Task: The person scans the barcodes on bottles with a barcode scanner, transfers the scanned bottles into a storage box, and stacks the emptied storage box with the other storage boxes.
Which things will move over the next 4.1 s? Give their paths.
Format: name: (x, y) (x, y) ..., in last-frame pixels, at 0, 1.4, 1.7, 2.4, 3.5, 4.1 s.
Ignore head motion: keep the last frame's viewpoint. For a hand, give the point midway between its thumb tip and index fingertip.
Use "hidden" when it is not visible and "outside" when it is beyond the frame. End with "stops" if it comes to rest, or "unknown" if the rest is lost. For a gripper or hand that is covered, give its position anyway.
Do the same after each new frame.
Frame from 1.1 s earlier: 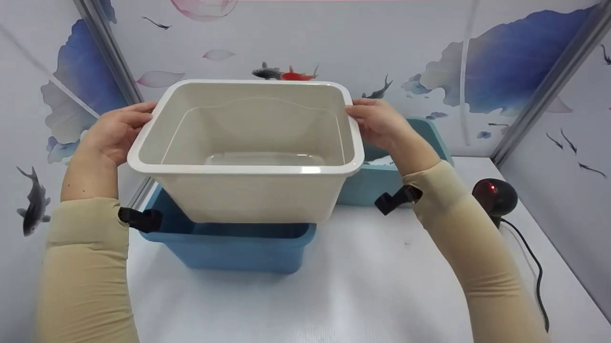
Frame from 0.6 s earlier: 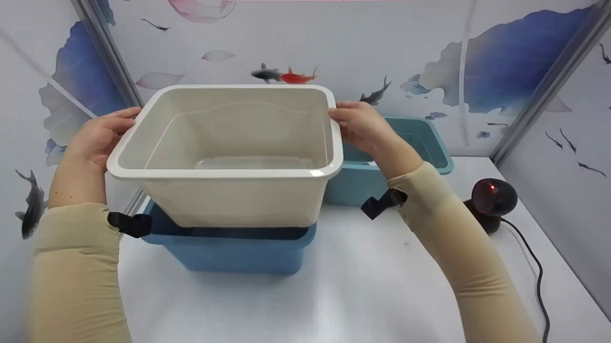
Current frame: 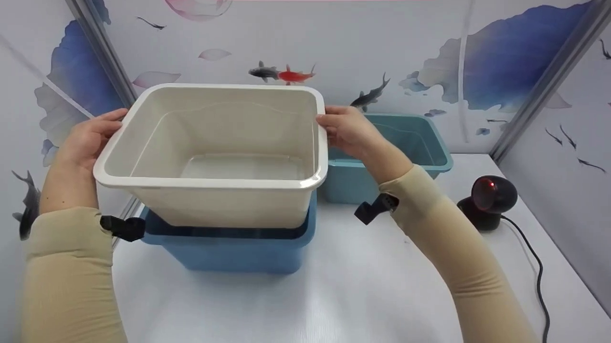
off-white plastic storage box: (216, 155) (221, 175) (223, 179) (225, 184) (228, 191) hidden
left hand: (135, 118) (154, 141) unknown
right hand: (317, 116) (314, 146) (314, 150) (312, 159) (311, 169) unknown

